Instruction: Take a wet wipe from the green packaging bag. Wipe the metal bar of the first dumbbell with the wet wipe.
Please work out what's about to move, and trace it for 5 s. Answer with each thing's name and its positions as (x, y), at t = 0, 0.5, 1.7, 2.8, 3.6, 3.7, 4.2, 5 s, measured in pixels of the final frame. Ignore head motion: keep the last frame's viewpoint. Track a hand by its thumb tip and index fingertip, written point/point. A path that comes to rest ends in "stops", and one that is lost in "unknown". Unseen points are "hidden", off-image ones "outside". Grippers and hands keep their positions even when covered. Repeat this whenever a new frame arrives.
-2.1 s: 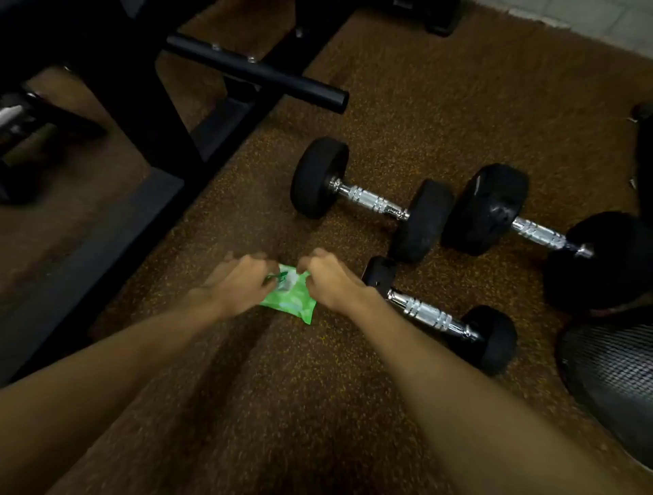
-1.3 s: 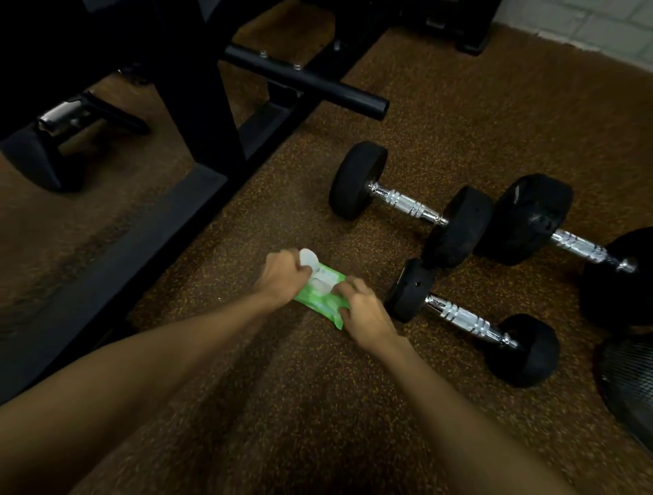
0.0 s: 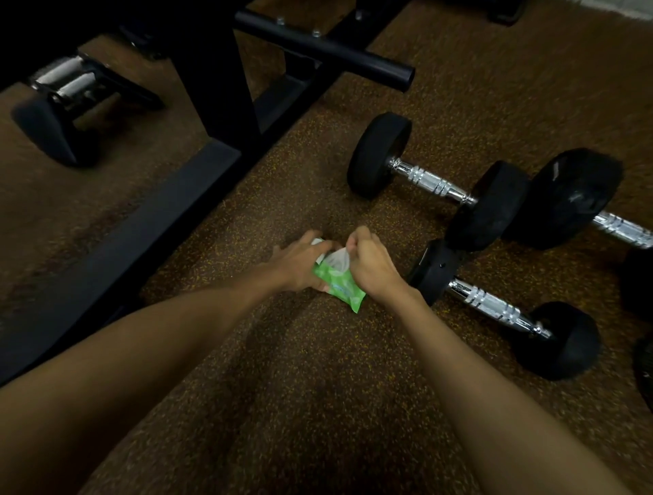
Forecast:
green wet wipe pack: (335, 277) (337, 277) (350, 270) stops
white wet wipe: (339, 260) (341, 253) (512, 193) (483, 284) (481, 285) (485, 291) (486, 289) (492, 300)
left hand: (329, 287)/(336, 242) (328, 288)/(333, 243) (488, 139)/(492, 185) (446, 318)/(472, 240) stops
right hand: (353, 248)/(348, 246) (339, 243)/(342, 245) (524, 169)/(508, 139) (492, 285)/(482, 290) (492, 281)/(476, 282) (495, 293)/(476, 288) (497, 290)/(482, 288) (494, 296)/(496, 299)

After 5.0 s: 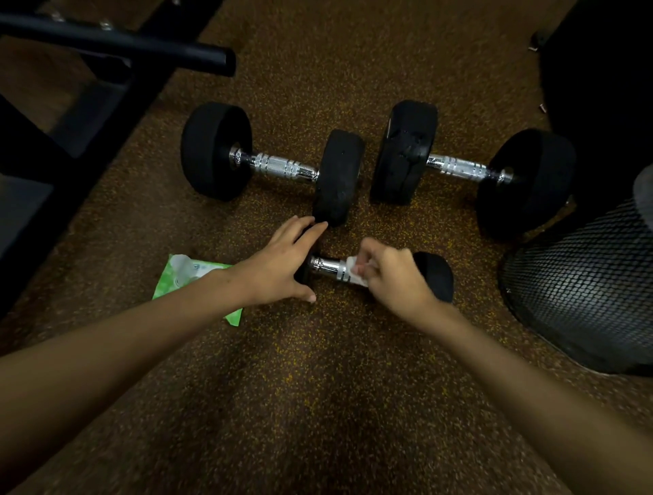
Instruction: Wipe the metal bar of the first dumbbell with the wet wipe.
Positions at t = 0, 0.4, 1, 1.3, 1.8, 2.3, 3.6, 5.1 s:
white wet wipe: (356, 270) (379, 287) (362, 304) (351, 306) (358, 284) (364, 276) (341, 263) (324, 262)
left hand: (318, 298)/(326, 218) (318, 300)/(326, 220) (314, 306)/(325, 227) (316, 304)/(324, 225) (316, 303)/(324, 228) (316, 303)/(326, 227) (310, 313)/(314, 228) (310, 307)/(314, 224)
right hand: (357, 266)/(359, 268) (345, 253)/(352, 264) (372, 338)/(346, 307) (360, 301)/(357, 289) (365, 293)/(359, 281) (362, 292)/(354, 279) (341, 255)/(332, 263) (328, 255)/(317, 258)

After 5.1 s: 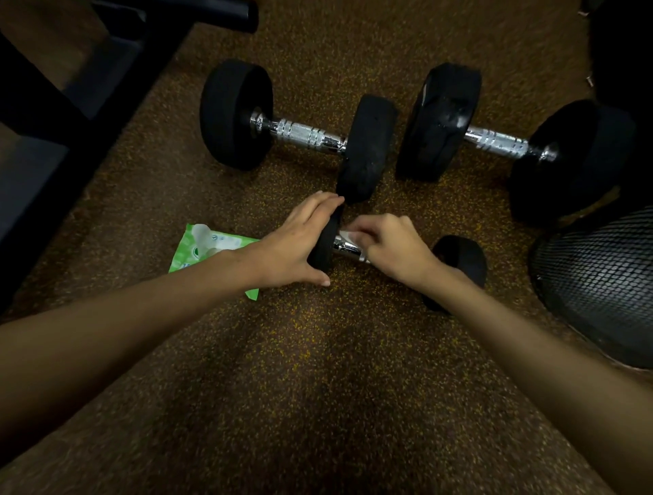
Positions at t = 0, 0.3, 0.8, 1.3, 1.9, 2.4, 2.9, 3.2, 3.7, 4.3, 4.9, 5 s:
white wet wipe: (349, 238) (366, 237) (368, 242) (370, 244) (365, 247) (350, 240) (346, 237) (348, 241) (356, 240) (354, 256) (341, 242) (351, 238)
right hand: (354, 231)/(341, 233) (370, 228)/(359, 232) (377, 238)/(358, 235) (377, 242)/(361, 236) (377, 254)/(353, 228) (369, 260)/(351, 233) (356, 241)/(345, 225) (356, 249)/(344, 227) (359, 278)/(346, 257) (340, 236)/(343, 242) (355, 260)/(348, 235) (358, 268)/(345, 243)

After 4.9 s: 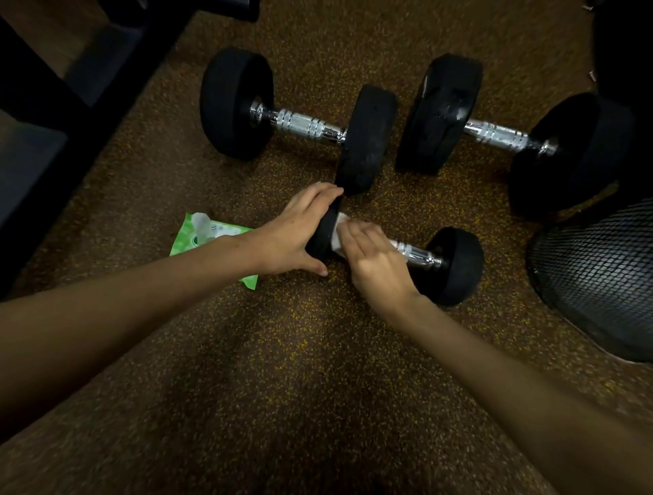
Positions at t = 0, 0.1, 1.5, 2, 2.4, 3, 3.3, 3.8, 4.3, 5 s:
white wet wipe: (340, 233) (350, 229) (356, 247) (349, 230) (342, 248) (348, 236) (343, 229) (342, 238) (357, 242) (355, 251)
right hand: (353, 250)/(346, 226) (355, 258)/(344, 234) (345, 218)/(351, 231) (353, 257)/(344, 232) (330, 270)/(336, 254) (350, 218)/(345, 223) (350, 211)/(350, 235) (332, 201)/(336, 226) (353, 220)/(356, 235) (335, 209)/(345, 227)

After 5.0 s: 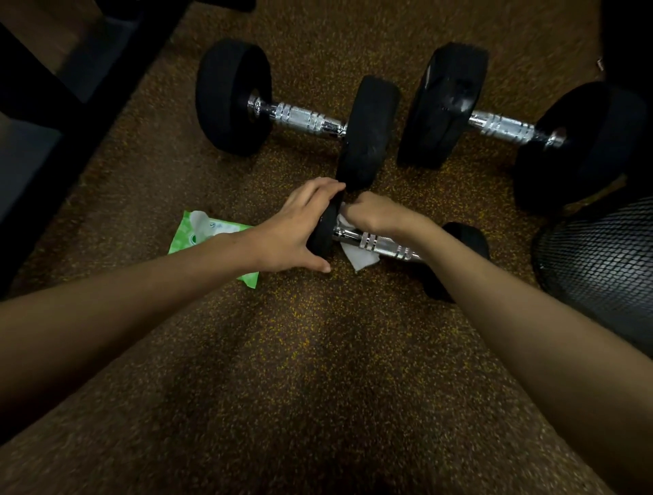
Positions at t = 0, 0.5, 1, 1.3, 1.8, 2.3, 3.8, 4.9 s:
white wet wipe: (357, 248) (363, 231) (350, 276) (394, 241) (428, 195) (388, 264) (414, 243) (427, 255)
left hand: (334, 269)/(344, 182) (332, 272)/(341, 185) (340, 268)/(341, 180) (408, 201)/(397, 162) (427, 202)/(429, 187) (443, 232)/(418, 249) (434, 260)/(424, 259) (416, 264)/(435, 237)
right hand: (336, 205)/(346, 223) (360, 264)/(344, 236) (362, 283)/(346, 264) (396, 211)/(397, 206) (491, 190)/(484, 178) (455, 220)/(446, 208) (454, 219)/(445, 208) (453, 217)/(441, 211)

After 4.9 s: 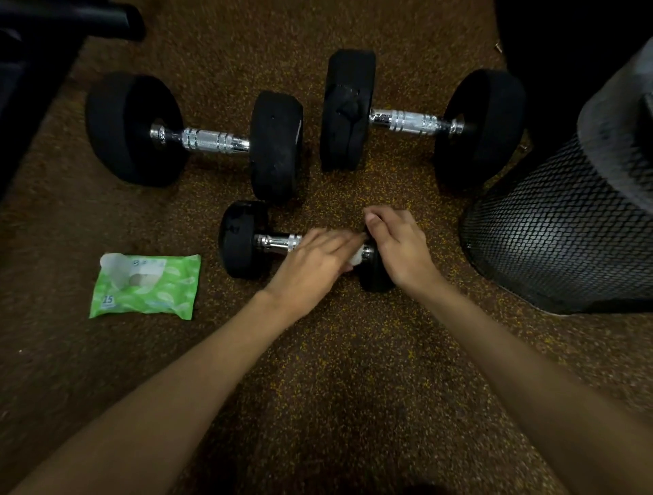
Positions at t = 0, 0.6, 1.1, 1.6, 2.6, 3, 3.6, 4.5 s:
white wet wipe: (355, 256) (356, 248) (360, 244) (340, 241) (359, 253) (344, 253) (340, 272) (349, 265)
left hand: (347, 267)/(360, 237) (367, 230)/(357, 244) (367, 239)/(361, 238) (362, 273)/(366, 238) (363, 231)/(355, 238) (351, 263)/(357, 244) (332, 273)/(341, 259) (344, 272)/(357, 255)

